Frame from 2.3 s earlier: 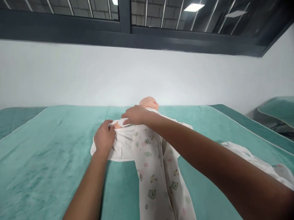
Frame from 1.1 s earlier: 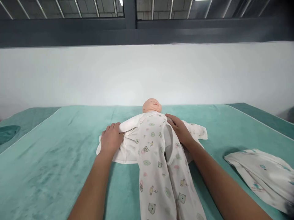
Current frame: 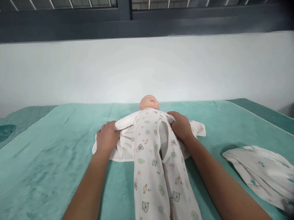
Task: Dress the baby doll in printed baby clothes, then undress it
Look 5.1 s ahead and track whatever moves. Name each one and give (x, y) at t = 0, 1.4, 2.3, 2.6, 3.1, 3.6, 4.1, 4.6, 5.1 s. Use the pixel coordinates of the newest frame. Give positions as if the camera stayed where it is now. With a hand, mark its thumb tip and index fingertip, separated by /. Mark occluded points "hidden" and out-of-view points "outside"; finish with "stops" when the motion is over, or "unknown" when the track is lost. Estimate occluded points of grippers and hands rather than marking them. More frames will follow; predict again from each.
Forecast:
baby doll with white cloth body: (153, 127) (151, 124) (146, 126) (144, 125) (146, 127) (142, 127) (139, 128) (143, 128) (143, 128)
white baby pants with green animal print: (158, 168) (158, 168) (158, 168) (158, 168) (158, 168) (158, 168) (149, 166) stops
white baby shirt with green animal print: (126, 144) (179, 138) (174, 136) (173, 135) (175, 141) stops
left hand: (117, 130)/(117, 126) (172, 123)/(170, 122) (160, 113)/(162, 112) (156, 111)/(160, 110) (172, 121)/(171, 115) (123, 121)/(126, 122) (127, 123)/(125, 123) (128, 122)/(126, 118) (129, 123)/(130, 118)
right hand: (175, 123)/(167, 115) (175, 116)/(174, 118) (182, 114)/(180, 112) (184, 114)/(183, 111) (188, 110)/(188, 107) (160, 118)/(157, 115) (154, 120)/(153, 116) (154, 121)/(154, 117) (154, 124)/(158, 123)

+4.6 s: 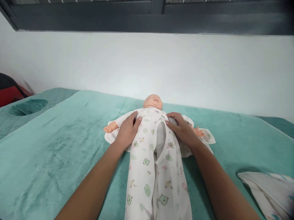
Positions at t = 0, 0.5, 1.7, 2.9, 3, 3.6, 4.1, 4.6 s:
white baby pants with green animal print: (155, 164) (155, 164) (156, 168) (153, 173) (153, 173) (153, 177) (153, 181) (152, 196)
left hand: (141, 117)/(138, 113) (141, 118)/(142, 113) (142, 119)/(137, 127) (142, 120)/(138, 127) (142, 120)/(138, 126) (154, 129)/(151, 125) (147, 126)/(138, 138) (137, 138)/(127, 151)
right hand: (167, 122)/(167, 117) (166, 124)/(170, 124) (166, 134)/(166, 129) (174, 165)/(184, 157) (172, 164)/(176, 160) (166, 148)/(169, 152) (165, 148)/(168, 153) (164, 152)/(168, 156)

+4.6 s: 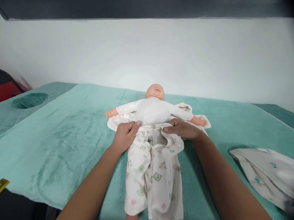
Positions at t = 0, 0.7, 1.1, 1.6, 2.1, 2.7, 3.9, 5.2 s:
white baby pants with green animal print: (153, 168) (153, 161) (154, 160) (152, 160) (154, 161) (149, 162) (149, 162) (147, 160)
left hand: (139, 122)/(129, 134) (136, 136)/(127, 149) (134, 135)/(125, 149) (135, 133)/(124, 146) (135, 134)/(125, 145) (134, 194)/(132, 161) outside/(141, 187) unknown
right hand: (163, 132)/(167, 137) (160, 145)/(176, 152) (160, 141)/(176, 152) (161, 141)/(175, 154) (164, 142)/(164, 151) (160, 209)/(162, 179) outside/(168, 194) unknown

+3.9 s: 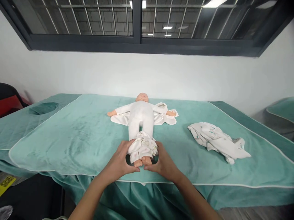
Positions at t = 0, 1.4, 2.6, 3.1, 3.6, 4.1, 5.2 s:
white baby pants with green animal print: (143, 148) (145, 148) (155, 133) (151, 103) (144, 134) (118, 149) (124, 131)
right hand: (145, 168)/(150, 143) (188, 160)/(167, 147) (168, 92)/(178, 87) unknown

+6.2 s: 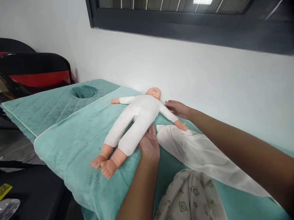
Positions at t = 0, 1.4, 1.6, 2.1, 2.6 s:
white baby pants with green animal print: (191, 197) (191, 197) (191, 197) outside outside
white baby shirt with green animal print: (204, 156) outside outside outside outside
left hand: (142, 126)/(142, 119) outside/(235, 201) outside unknown

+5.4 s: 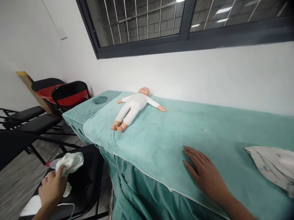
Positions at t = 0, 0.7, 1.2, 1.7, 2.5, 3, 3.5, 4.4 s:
white baby shirt with teal print: (273, 165) (273, 165) outside outside (258, 131) (242, 142) (231, 136) (202, 123)
small white printed baby garment: hidden hidden hidden outside (264, 155) (260, 138) outside hidden
right hand: (186, 164)/(183, 152) (220, 171)/(215, 159) outside outside (243, 93)/(242, 92) (247, 156)/(231, 139) outside (267, 102)/(247, 99)

